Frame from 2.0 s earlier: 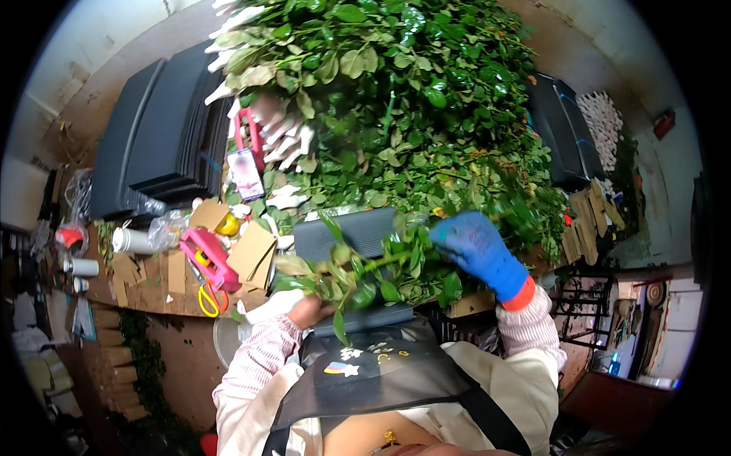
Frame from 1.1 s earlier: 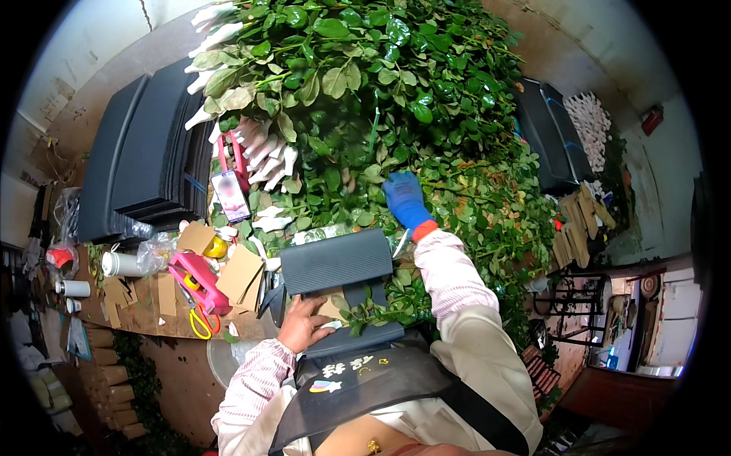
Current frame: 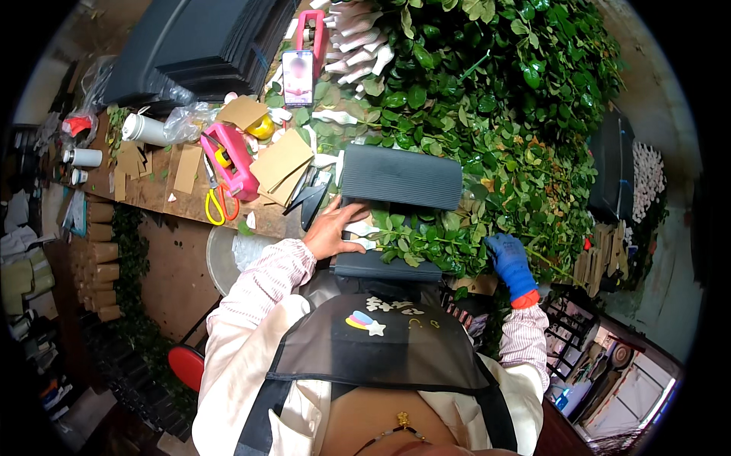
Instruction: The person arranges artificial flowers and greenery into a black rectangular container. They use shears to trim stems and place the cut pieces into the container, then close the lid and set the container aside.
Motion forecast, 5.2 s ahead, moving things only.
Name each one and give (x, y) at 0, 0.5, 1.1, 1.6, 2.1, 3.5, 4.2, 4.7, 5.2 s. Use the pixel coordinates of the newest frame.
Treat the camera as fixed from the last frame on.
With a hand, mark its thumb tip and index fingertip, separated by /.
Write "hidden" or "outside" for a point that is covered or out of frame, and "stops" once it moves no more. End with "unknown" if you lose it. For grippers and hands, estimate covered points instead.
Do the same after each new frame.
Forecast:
leafy rose stem: (405, 130) (412, 131) (444, 210) (430, 230) stops
leafy rose stem: hidden hidden hidden hidden outside (461, 2) (415, 48) (430, 41) (424, 55)
left hand: (364, 253)/(366, 205) (360, 254)/(369, 226) (363, 232)/(369, 220) (368, 227)/(374, 206) (364, 227)/(371, 208) (364, 228)/(369, 208) (364, 229)/(370, 208) (359, 229)/(365, 208) (367, 214)/(370, 207)
right hand: (492, 248)/(487, 241) (472, 157)/(475, 142) (529, 220)/(522, 206) (481, 243)/(480, 231) (488, 4)/outside (495, 72)/(488, 54) (458, 136)/(457, 127) (502, 85)/(510, 77) (531, 146)/(534, 135)

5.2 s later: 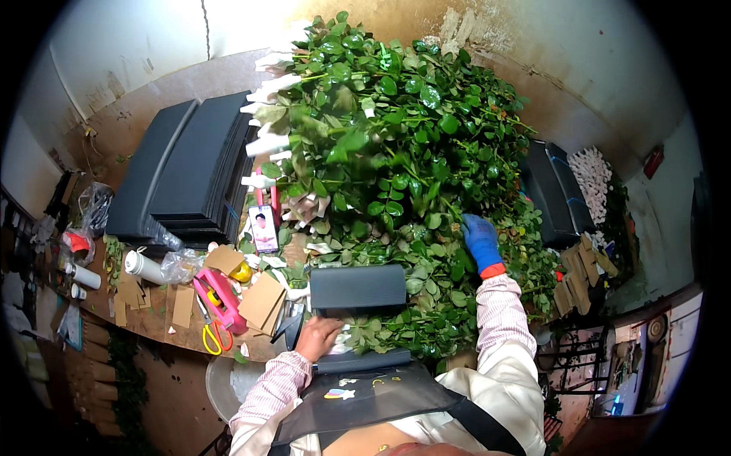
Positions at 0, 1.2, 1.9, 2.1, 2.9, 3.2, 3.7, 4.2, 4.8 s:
leafy rose stem: (352, 188) (388, 226) (376, 245) (374, 215) (388, 321) (392, 326) (392, 326) (392, 326) hidden
leafy rose stem: hidden hidden hidden hidden (392, 244) (391, 244) (349, 216) (390, 169) (386, 310)
left hand: (339, 331)/(340, 325) (336, 330)/(336, 324) (337, 332)/(337, 326) (337, 331)/(338, 326) (339, 331)/(331, 309) (340, 333)/(338, 309) (339, 333)/(338, 316) (335, 332)/(335, 313) (340, 330)/(336, 319)
right hand: (462, 226)/(462, 216) (439, 221)/(430, 211) (400, 245)/(397, 235) (420, 219)/(410, 201) (427, 310)/(422, 301) (419, 255)/(417, 236) (395, 197)/(388, 184) (438, 172)/(431, 163) (388, 324)/(386, 302)

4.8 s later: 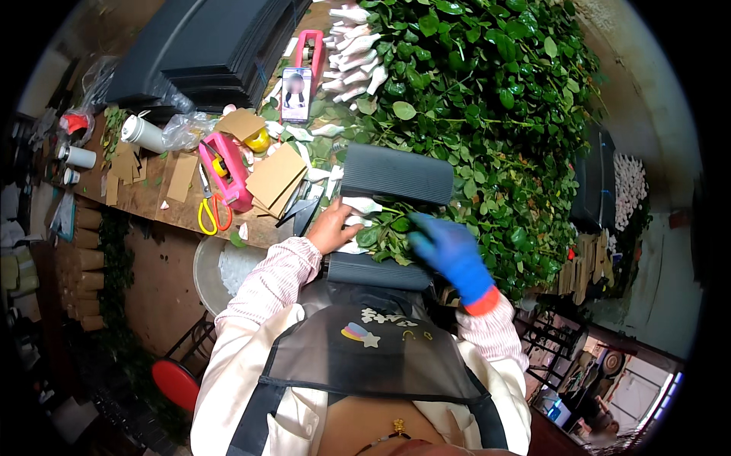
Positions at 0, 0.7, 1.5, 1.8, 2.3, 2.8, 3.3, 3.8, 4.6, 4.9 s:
bunch of white mesh bud sleeves: (356, 222) (353, 220) (344, 228) (340, 226) (342, 237) (323, 251) (285, 254) hidden hidden hidden
left hand: (359, 228)/(357, 214) (334, 194)/(339, 200) (344, 217)/(334, 216) (335, 212)/(334, 217) (352, 231)/(342, 233) (336, 243)/(325, 244) (288, 246)/(279, 250) (326, 231)/(329, 227) (371, 240)/(369, 233) (338, 241)/(331, 231)
right hand: (418, 235)/(422, 210) (389, 216)/(398, 213) (380, 228)/(398, 214) (381, 227)/(397, 211) (376, 235)/(380, 232) (372, 249)/(378, 241) (375, 251)/(378, 248) (375, 251)/(378, 247) (373, 241)/(380, 235) (385, 231)/(384, 222)

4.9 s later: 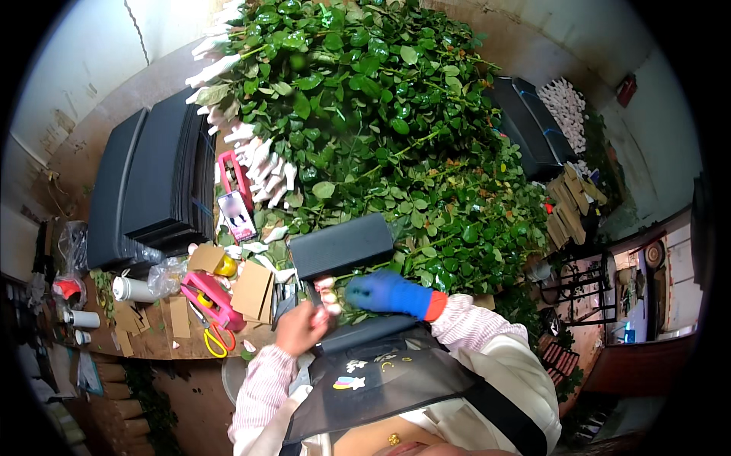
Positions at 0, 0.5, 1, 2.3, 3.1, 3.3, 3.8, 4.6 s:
leafy rose stem: (348, 188) (346, 184) (386, 294) (384, 298) (378, 295) stops
white mesh bud sleeve: hidden hidden (311, 328) (268, 364) hidden hidden hidden hidden
left hand: (324, 322)/(313, 316) (310, 392)/(303, 387) (319, 337)/(306, 304) (284, 358)/(277, 353) (349, 323)/(325, 298) (349, 323)/(330, 303) (342, 313)/(326, 299) (340, 301)/(331, 295)
right hand: (356, 296)/(353, 288) (370, 178)/(364, 173) (458, 259)/(453, 251) (364, 309)/(367, 305) (347, 309)/(352, 302) (352, 307)/(352, 300) (346, 299)/(350, 289) (351, 295)/(350, 283)

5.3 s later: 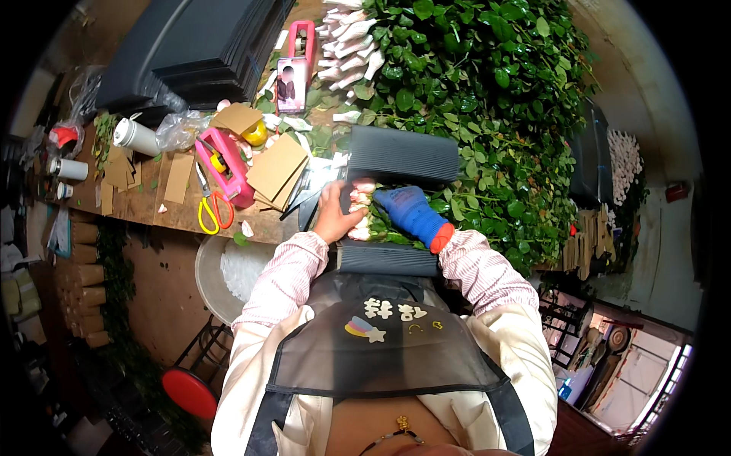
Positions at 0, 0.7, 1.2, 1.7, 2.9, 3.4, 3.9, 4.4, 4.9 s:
black corrugated wrapping sheet: (402, 170) (402, 170) (402, 170) (425, 145) (395, 189) (401, 180) (402, 191) stops
brown cardboard rectangle: (276, 166) (276, 166) (276, 166) (276, 166) (276, 166) (273, 167) (380, 212) (373, 213) (378, 205)
left hand: (364, 210)/(354, 196) (363, 207)/(354, 195) (364, 205)/(354, 195) (359, 201)/(354, 188) (384, 225)/(401, 199) (394, 231)/(410, 205) (389, 230)/(397, 208) (360, 231)/(370, 194) (368, 241)/(381, 199)
right hand: (382, 205)/(382, 200) (380, 204)/(374, 188) (387, 204)/(376, 188) (477, 192)/(466, 180) (365, 251)/(355, 230) (287, 181)/(284, 176) (393, 214)/(390, 212) (379, 213)/(391, 217) (384, 233)/(387, 227)

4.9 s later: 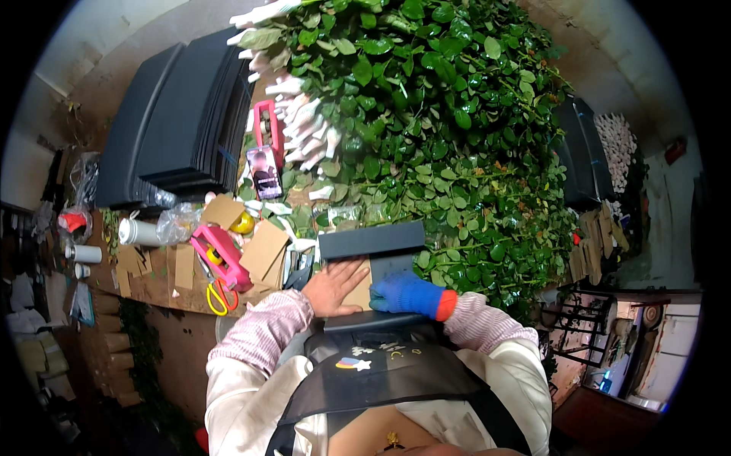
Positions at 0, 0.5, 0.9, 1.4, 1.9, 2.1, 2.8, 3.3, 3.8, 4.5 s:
leafy rose stem: (388, 192) (388, 177) (419, 296) (419, 290) (419, 290) (419, 290) (419, 290) hidden hidden hidden
leafy rose stem: hidden hidden hidden hidden (395, 182) (395, 193) (396, 33) (444, 277) (423, 290) (423, 290)
leafy rose stem: hidden hidden hidden hidden hidden hidden hidden hidden (381, 49) (405, 209)
left hand: (360, 308)/(366, 268) (352, 299)/(360, 277) (345, 314)/(348, 280) (349, 311)/(350, 299) (347, 313)/(350, 300) (348, 312)/(351, 299) (351, 311)/(349, 300) (351, 312)/(346, 266) (348, 309)/(351, 287) (349, 299)/(352, 289)
right hand: (373, 299)/(377, 291) (426, 181)/(420, 170) (457, 291)/(448, 288) (445, 274)/(441, 264) (429, 188)/(417, 175) (443, 192)/(429, 177) (455, 75)/(445, 57) (498, 268)/(489, 261) (441, 97)/(435, 75) (482, 190)/(468, 182)

